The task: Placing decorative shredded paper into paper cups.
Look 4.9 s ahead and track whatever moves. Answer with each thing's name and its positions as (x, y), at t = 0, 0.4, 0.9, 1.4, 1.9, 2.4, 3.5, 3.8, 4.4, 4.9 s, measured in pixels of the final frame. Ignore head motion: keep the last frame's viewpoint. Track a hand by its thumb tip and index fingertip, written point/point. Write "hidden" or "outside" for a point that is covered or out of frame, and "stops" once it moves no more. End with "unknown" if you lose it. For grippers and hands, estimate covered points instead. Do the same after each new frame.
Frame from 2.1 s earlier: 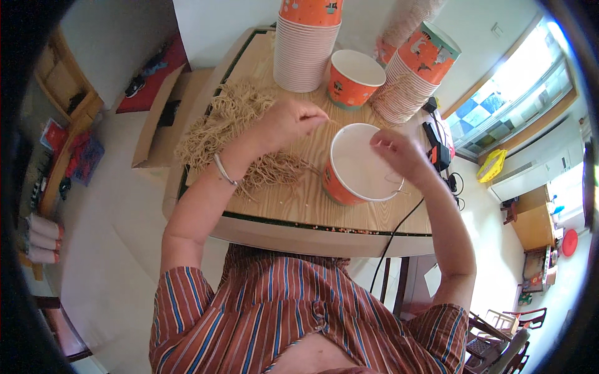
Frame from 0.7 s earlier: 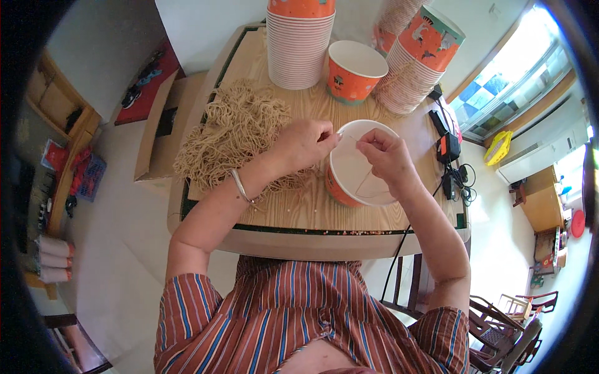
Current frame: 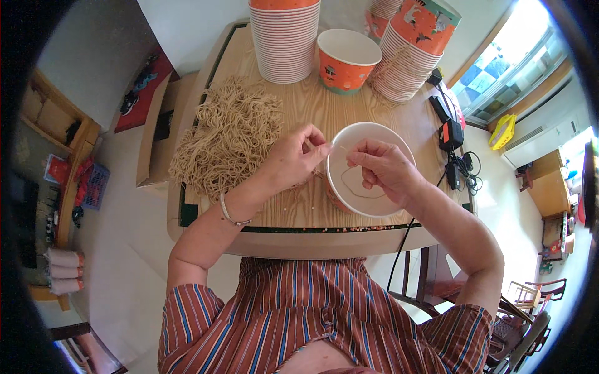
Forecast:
strand of tan paper twine: (346, 181) (347, 181) (345, 180) (345, 179) (345, 179) (344, 179) (349, 130) (342, 131) (345, 127) (354, 170)
left hand: (328, 144)/(322, 146) (332, 143)/(333, 141) (330, 143)/(334, 144) (330, 143)/(333, 142) (330, 143)/(335, 141) (326, 146)/(334, 141) (352, 125)/(353, 127) (358, 126)/(356, 129) (363, 123)/(361, 128) (335, 139)/(337, 130)
right hand: (352, 154)/(351, 159) (349, 152)/(349, 155) (347, 151)/(347, 155) (345, 149)/(344, 153) (343, 150)/(341, 153) (340, 147)/(337, 152) (355, 153)/(344, 136) (355, 154)/(348, 138) (355, 146)/(352, 136) (348, 141)/(351, 148)

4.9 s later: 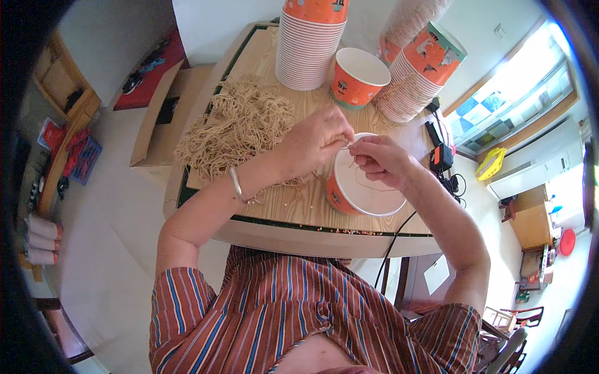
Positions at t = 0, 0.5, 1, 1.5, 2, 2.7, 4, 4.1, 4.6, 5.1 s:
strand of tan paper twine: (357, 175) (354, 174) (354, 175) (340, 151) (343, 146) (341, 147) (325, 176) (325, 176) (345, 151) (343, 152)
left hand: (344, 145)/(347, 137) (344, 166)/(350, 159) (346, 164)/(348, 158) (334, 156)/(331, 150) (338, 150)/(336, 146) (339, 150)/(334, 146) (344, 147)/(344, 146) (344, 148)/(343, 147) (341, 153)/(343, 148) (341, 152)/(342, 148)
right hand: (354, 149)/(356, 156) (353, 146)/(355, 156) (353, 147)/(355, 155) (347, 149)/(346, 153) (346, 146)/(348, 147) (347, 146)/(346, 147) (350, 152)/(348, 154) stops

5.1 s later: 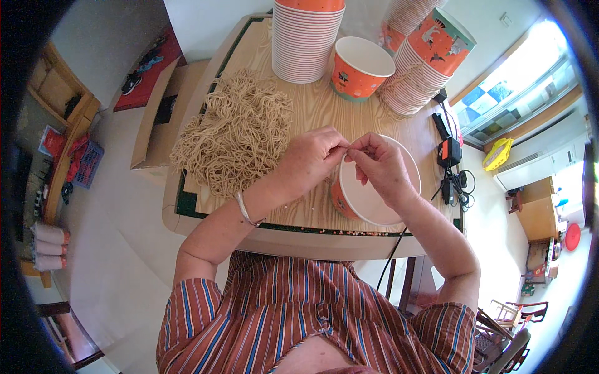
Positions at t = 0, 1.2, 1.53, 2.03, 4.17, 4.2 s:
strand of tan paper twine: (345, 151) (324, 176) (324, 177) (321, 176) (384, 179) (383, 179)

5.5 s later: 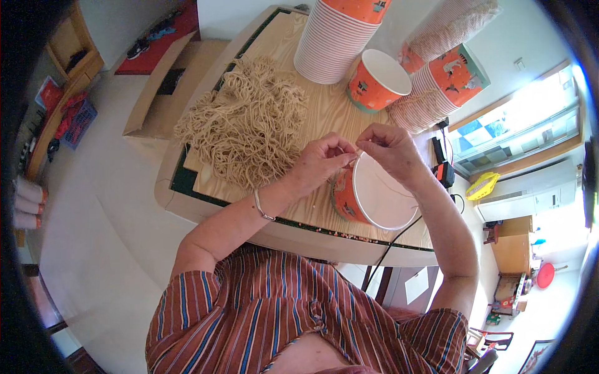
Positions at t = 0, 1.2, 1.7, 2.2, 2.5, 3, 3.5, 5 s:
orange paper cup with white interior: (375, 189) (374, 191) (375, 191) (378, 194) (378, 197) (381, 196) (381, 197) (388, 194)
strand of tan paper twine: (386, 185) (359, 155) (360, 157) (360, 166) (361, 169) hidden hidden hidden
left hand: (352, 158)/(354, 154) (353, 161)/(351, 157) (356, 158)/(358, 155) (357, 163)/(356, 160) (356, 167)/(355, 163) (362, 165)/(361, 161) (360, 169)/(359, 165) (362, 157)/(360, 159)
right hand: (361, 144)/(362, 148) (360, 146)/(367, 148) (358, 147)/(366, 149) (361, 138)/(357, 124) (360, 141)/(358, 128) (369, 138)/(367, 126) (364, 139)/(363, 124) (417, 165)/(416, 162)

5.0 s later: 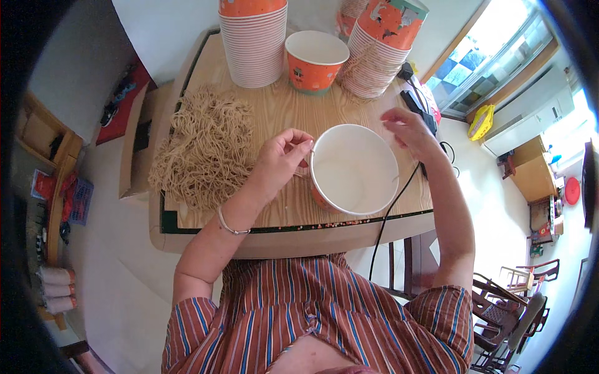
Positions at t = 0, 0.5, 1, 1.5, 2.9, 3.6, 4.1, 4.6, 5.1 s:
orange paper cup with white interior: (354, 170) (358, 172) (386, 160) outside outside (399, 10) (399, 13) stops
strand of tan paper twine: hidden hidden hidden hidden (372, 44) (364, 53) (361, 52) (360, 56) (361, 58)
left hand: (311, 143)/(312, 145) (319, 152)/(312, 156) (338, 143)/(328, 148) outside (381, 18)/(387, 16) (373, 36)/(379, 31) (371, 33)/(377, 28) (364, 35)/(372, 31) (362, 37)/(368, 33)
right hand: (384, 127)/(383, 124) (396, 168)/(406, 178) (413, 160)/(419, 167) outside (409, 24)/(406, 17) (404, 28)/(398, 22) (402, 28)/(397, 23) stops

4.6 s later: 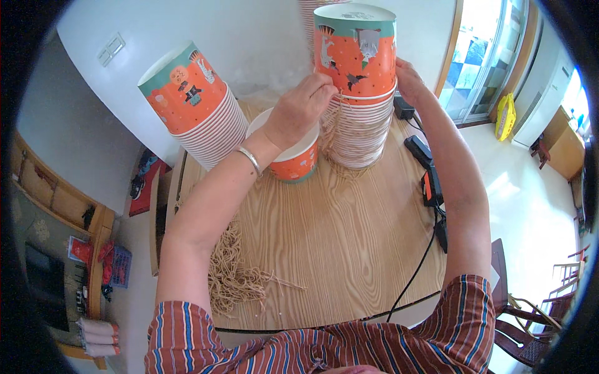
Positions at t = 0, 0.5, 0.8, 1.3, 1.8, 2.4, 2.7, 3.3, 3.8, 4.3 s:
orange paper cup with white interior: (355, 52) (355, 54) (355, 56) (355, 56) (355, 56) (360, 67) stops
orange paper cup with white interior: (288, 150) (288, 150) (288, 150) (288, 150) (288, 150) (288, 150) (287, 146) (298, 278) (313, 273) (304, 261)
left hand: (327, 98)/(332, 91) (325, 103)/(330, 95) (325, 106)/(330, 97) (334, 118)/(331, 105) (337, 114)/(333, 101) (304, 135)/(299, 129) (290, 173)/(288, 165) (297, 315)/(303, 306) (298, 307)/(304, 299) (263, 265)/(267, 265)
right hand: (381, 64)/(372, 57) (382, 65)/(372, 60) (382, 65)/(373, 60) (382, 68)/(373, 59) (391, 69)/(380, 62) (410, 70)/(399, 63) (420, 112)/(409, 108) (343, 235)/(343, 216) (345, 213)/(344, 207) (358, 237)/(370, 246)

